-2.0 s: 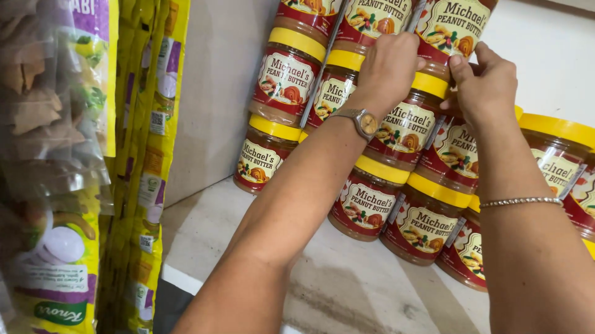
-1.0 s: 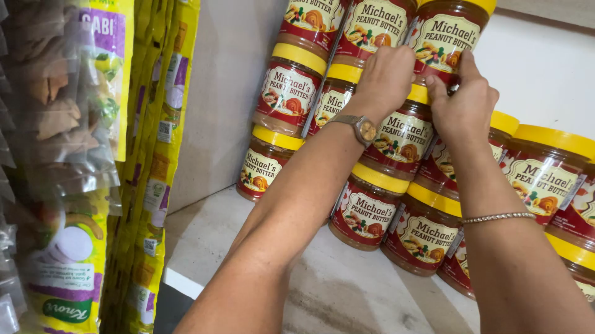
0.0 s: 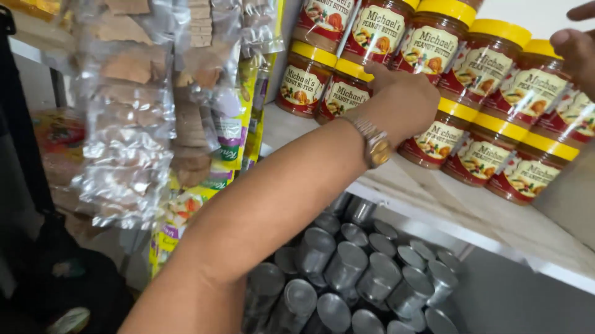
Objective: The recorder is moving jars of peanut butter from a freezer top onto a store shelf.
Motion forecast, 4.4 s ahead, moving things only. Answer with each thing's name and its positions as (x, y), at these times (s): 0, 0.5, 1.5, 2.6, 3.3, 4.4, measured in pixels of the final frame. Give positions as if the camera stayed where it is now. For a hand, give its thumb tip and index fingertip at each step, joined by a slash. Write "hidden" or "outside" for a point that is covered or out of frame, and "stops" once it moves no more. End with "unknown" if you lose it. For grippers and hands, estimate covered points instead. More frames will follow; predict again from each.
left hand: (409, 115)/(409, 107) outside unknown
right hand: (533, 61)/(556, 42) (475, 252)/(457, 199) outside outside unknown

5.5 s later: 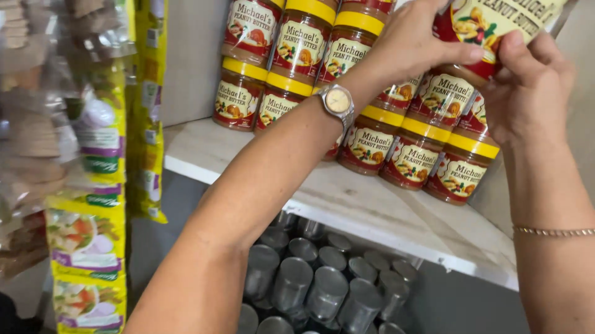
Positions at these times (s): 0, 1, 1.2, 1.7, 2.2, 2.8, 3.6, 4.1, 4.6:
peanut butter jar with yellow lid: (497, 28) outside outside outside outside outside stops
left hand: (482, 55)/(464, 3) (422, 18)/(409, 13) (411, 22)/(405, 17) (405, 15)/(406, 12) (415, 24)/(412, 16) (393, 91)/(397, 58) unknown
right hand: (513, 38)/(503, 33) (441, 0)/(434, 6) (438, 7)/(433, 10) (436, 11)/(448, 12) (422, 25)/(454, 7) (546, 90)/(561, 74) unknown

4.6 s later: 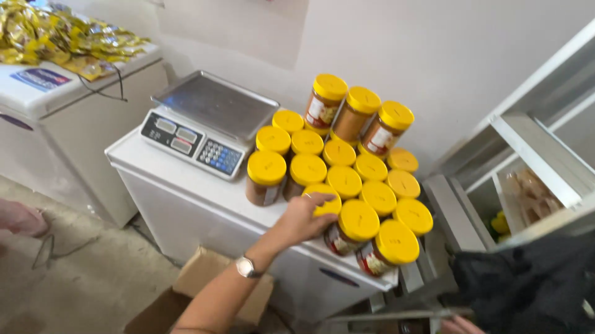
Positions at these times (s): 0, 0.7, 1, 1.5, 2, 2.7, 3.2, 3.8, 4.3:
peanut butter jar with yellow lid: (388, 128) (397, 131) (395, 131) (436, 141) (579, 263) hidden hidden hidden hidden
left hand: (336, 218)/(334, 198) (387, 152)/(379, 135) (388, 156)/(376, 131) (420, 158)/(418, 121) (530, 269)/(547, 225) unknown
right hand: (457, 322)/(449, 306) (435, 135)/(420, 133) (425, 130)/(402, 125) (477, 156)/(453, 148) (577, 308)/outside unknown

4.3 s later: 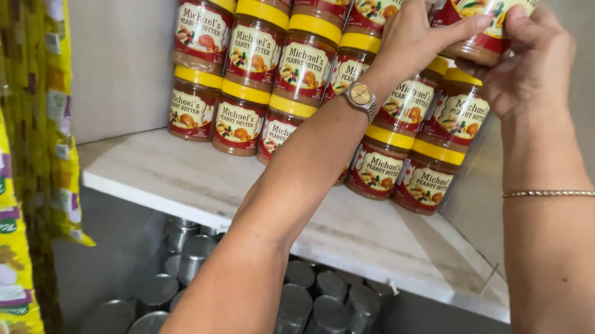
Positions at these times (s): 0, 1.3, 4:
peanut butter jar with yellow lid: (483, 23) (449, 25) hidden
left hand: (486, 22)/outside (425, 35)/(417, 31) unknown
right hand: (520, 5)/outside (448, 26)/(461, 19) unknown

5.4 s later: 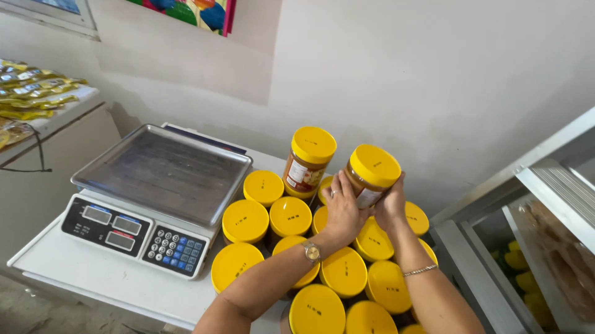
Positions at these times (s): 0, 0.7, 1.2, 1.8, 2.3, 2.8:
left hand: (372, 212)/(339, 173) outside unknown
right hand: (403, 175)/(377, 167) outside unknown

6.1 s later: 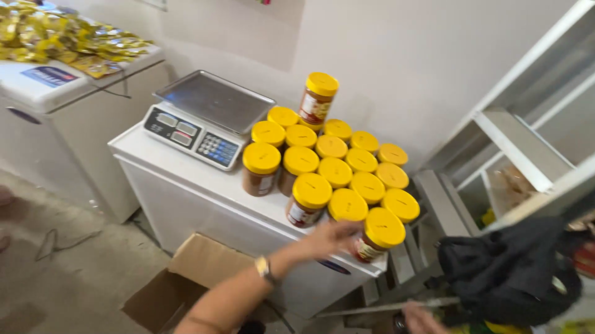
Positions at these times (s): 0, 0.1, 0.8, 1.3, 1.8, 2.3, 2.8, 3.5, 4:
peanut butter jar with yellow lid: (317, 98) (317, 98) (323, 92) (324, 91) (371, 82) outside hidden hidden hidden
left hand: (355, 246)/(361, 226) (332, 186)/(329, 169) (325, 119)/(308, 95) (324, 116)/(311, 91) (361, 113)/(363, 87) outside unknown
right hand: (420, 326)/(416, 309) (410, 261)/(405, 246) (344, 100)/(340, 100) (324, 117)/(329, 100) (374, 128)/(397, 105) outside unknown

